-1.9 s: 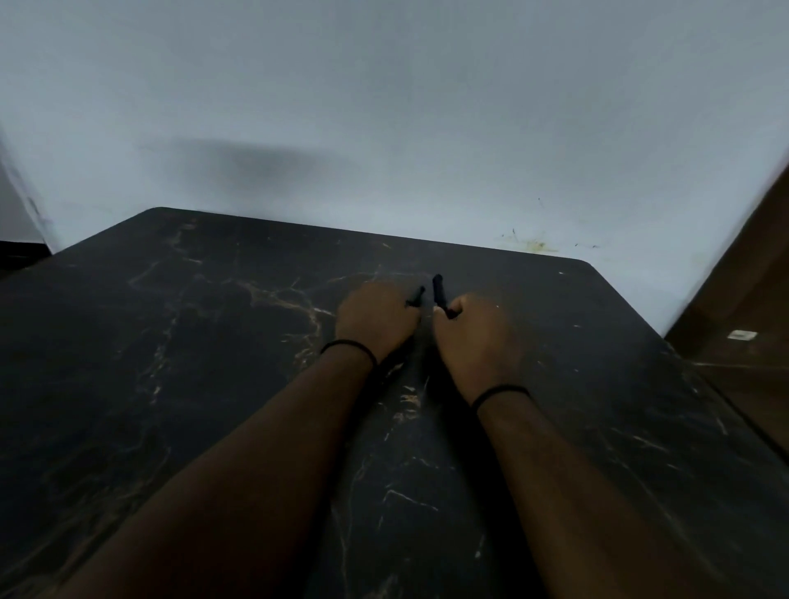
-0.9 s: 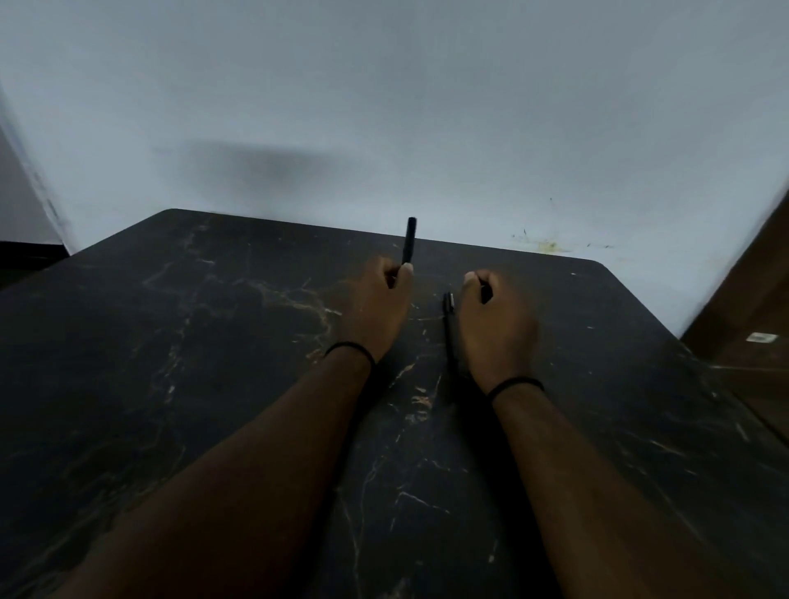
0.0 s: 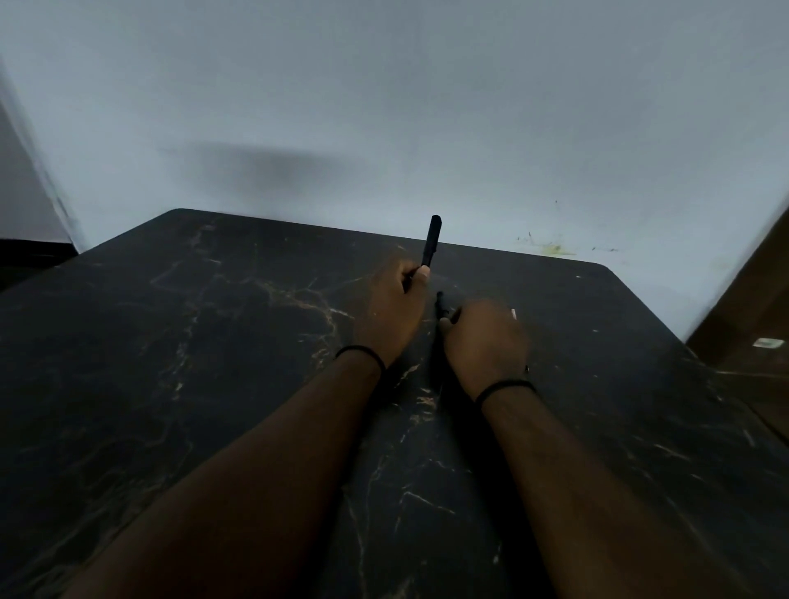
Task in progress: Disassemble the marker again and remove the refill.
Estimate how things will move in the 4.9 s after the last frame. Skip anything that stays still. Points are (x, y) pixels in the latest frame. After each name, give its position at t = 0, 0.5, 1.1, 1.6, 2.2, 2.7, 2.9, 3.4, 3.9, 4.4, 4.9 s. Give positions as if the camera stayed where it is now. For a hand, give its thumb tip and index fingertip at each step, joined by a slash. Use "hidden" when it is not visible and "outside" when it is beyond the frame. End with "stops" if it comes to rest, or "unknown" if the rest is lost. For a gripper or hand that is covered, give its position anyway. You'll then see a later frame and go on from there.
black marker barrel: (430, 245) (425, 245) (460, 250) (435, 297) (425, 299) (444, 305) (444, 304) (440, 297) (430, 311) (433, 299) (433, 303)
black marker cap: hidden hidden hidden hidden (407, 284) (383, 315) (376, 324) hidden hidden hidden hidden
blue-tipped marker grip section: hidden hidden hidden hidden hidden (420, 285) (419, 283) (430, 261) (412, 264) stops
left hand: (422, 264)/(421, 281) (416, 264)/(416, 284) (444, 277)/(447, 288) (414, 241)/(415, 287) (383, 243)/(392, 283) (364, 278)/(353, 293) (362, 281)/(330, 282) (415, 254)/(434, 265) (414, 264)/(427, 273) (420, 253)/(432, 266) (425, 254)/(435, 272)
right hand: (446, 312)/(458, 325) (454, 304)/(464, 322) (467, 262)/(450, 282) (423, 301)/(432, 296) (409, 285)/(433, 326) (428, 287)/(446, 324) (431, 288)/(442, 321) (444, 283)/(421, 299) (422, 285)/(413, 308) (424, 298)/(429, 301) (421, 299)/(424, 306)

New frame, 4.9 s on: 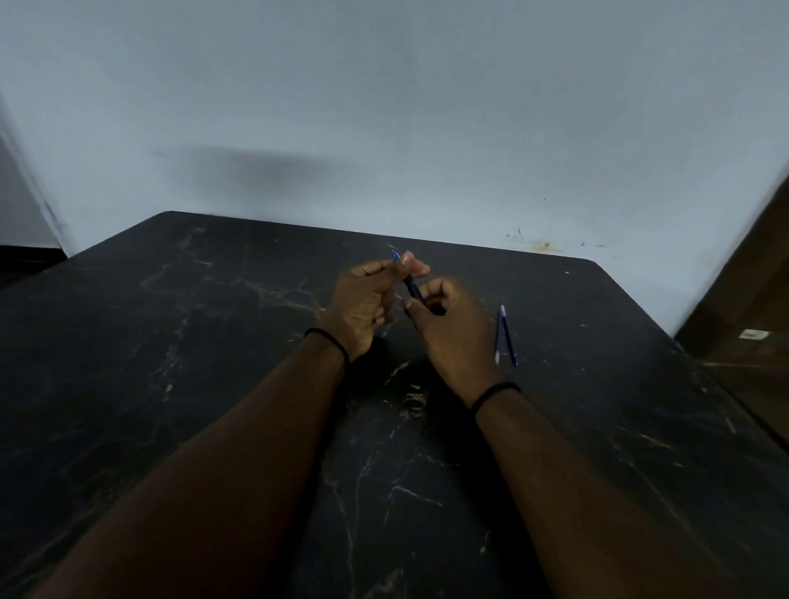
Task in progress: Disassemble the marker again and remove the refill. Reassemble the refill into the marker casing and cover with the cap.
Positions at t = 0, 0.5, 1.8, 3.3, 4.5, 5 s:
black marker barrel: (422, 300) (428, 299) (451, 292) (404, 258) stops
blue-tipped marker grip section: (401, 263) (402, 265) (360, 263) (397, 265) stops
blue ink refill: hidden hidden (436, 262) (484, 257) (504, 330) (502, 331)
left hand: (412, 252)/(423, 269) (413, 256)/(423, 272) (352, 238)/(371, 253) (403, 266)/(406, 284) stops
right hand: (410, 297)/(413, 303) (413, 295)/(416, 301) (434, 273)/(431, 282) (490, 270)/(497, 277) (508, 304)/(522, 331) (514, 310)/(522, 331)

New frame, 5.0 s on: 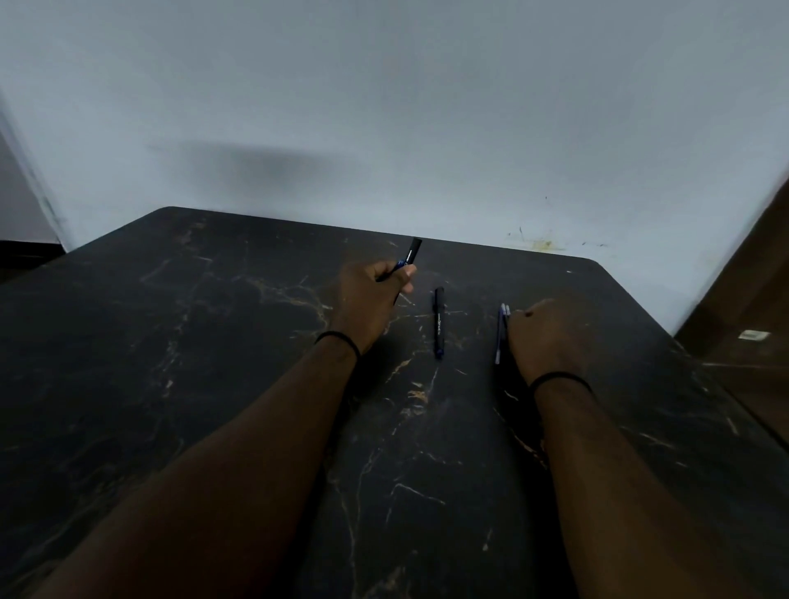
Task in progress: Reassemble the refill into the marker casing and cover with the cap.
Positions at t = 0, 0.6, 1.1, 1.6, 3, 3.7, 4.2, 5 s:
black marker barrel: (408, 257) (407, 257) (408, 257) (410, 259) (443, 276) (455, 282) (438, 304) (433, 308)
blue-tipped marker grip section: (401, 263) (399, 263) (400, 264) (401, 265) (434, 273) (330, 267) (360, 260) (384, 266)
blue ink refill: (499, 336) (499, 336) (496, 334) (477, 289) (483, 252) (444, 261) (414, 282) (406, 289)
left hand: (406, 265)/(407, 286) (405, 265)/(405, 286) (406, 265)/(406, 286) (408, 267)/(408, 284) (440, 279)/(438, 287) (332, 259)/(321, 275) (350, 243)/(357, 252) (379, 250)/(385, 262)
right hand: (516, 309)/(523, 330) (501, 309)/(510, 319) (504, 313)/(512, 322) (466, 298)/(477, 310) (467, 258)/(459, 274) (452, 274)/(440, 279) (424, 291)/(420, 306) (421, 297)/(418, 316)

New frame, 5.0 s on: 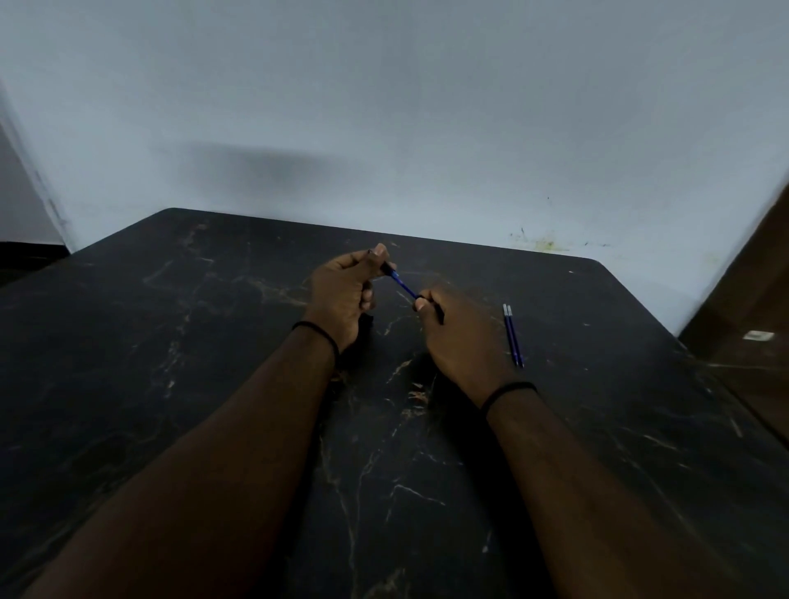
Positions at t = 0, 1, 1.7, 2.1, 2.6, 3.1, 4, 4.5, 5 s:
blue-tipped marker grip section: (386, 267) (408, 271) (410, 270) (409, 270) (408, 270) (410, 272) (409, 273) (407, 273) (402, 272)
left hand: (381, 251)/(387, 263) (408, 268)/(417, 265) (411, 266)/(415, 273) (409, 268)/(415, 273) (409, 269)/(413, 273) (411, 271)/(414, 276) (412, 272)/(414, 278) (411, 272)/(412, 279) (404, 269)/(405, 274)
right hand: (422, 298)/(420, 317) (429, 289)/(425, 296) (432, 284)/(425, 297) (430, 289)/(424, 304) (436, 285)/(422, 308) (417, 295)/(427, 296) (415, 300)/(429, 297) (419, 304)/(432, 301) (419, 308)/(423, 295)

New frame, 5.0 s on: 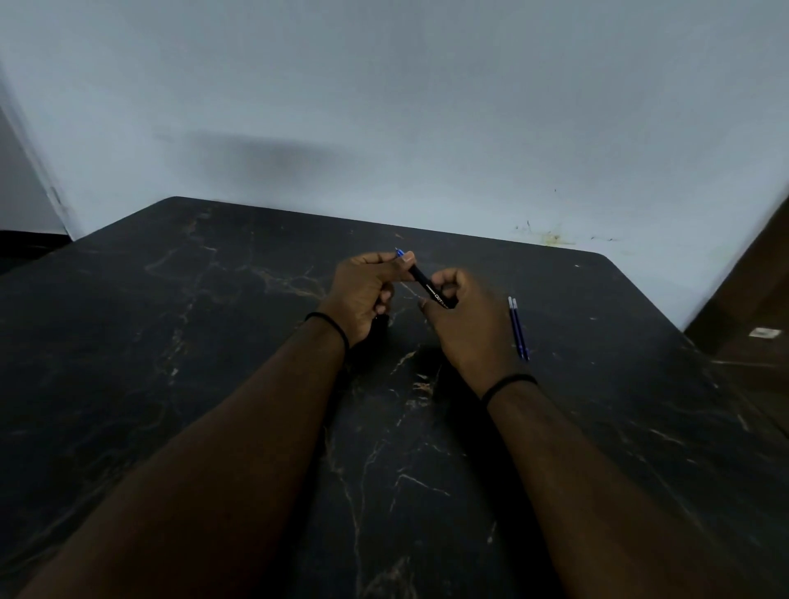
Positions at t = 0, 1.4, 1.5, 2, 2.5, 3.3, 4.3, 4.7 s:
black marker barrel: (435, 293) (447, 287) (444, 287) (417, 296) (416, 296) (423, 291) (467, 275) (464, 312)
black marker cap: (381, 321) (381, 321) (377, 312) (357, 263) (373, 266) (394, 273) (458, 248) (464, 292)
blue-tipped marker grip section: (407, 262) (419, 258) (415, 258) (385, 277) (386, 277) hidden hidden hidden
left hand: (409, 258)/(409, 264) (371, 284)/(359, 288) (372, 283)/(363, 296) (354, 233)/(356, 263) (369, 234)/(371, 266) (383, 247)/(389, 269) (409, 246)/(402, 275) (416, 267)/(408, 281)
right hand: (423, 298)/(428, 285) (444, 284)/(439, 284) (441, 286)/(437, 286) (414, 298)/(410, 300) (413, 297)/(408, 298) (423, 292)/(416, 297) (463, 275)/(467, 295) (466, 308)/(472, 330)

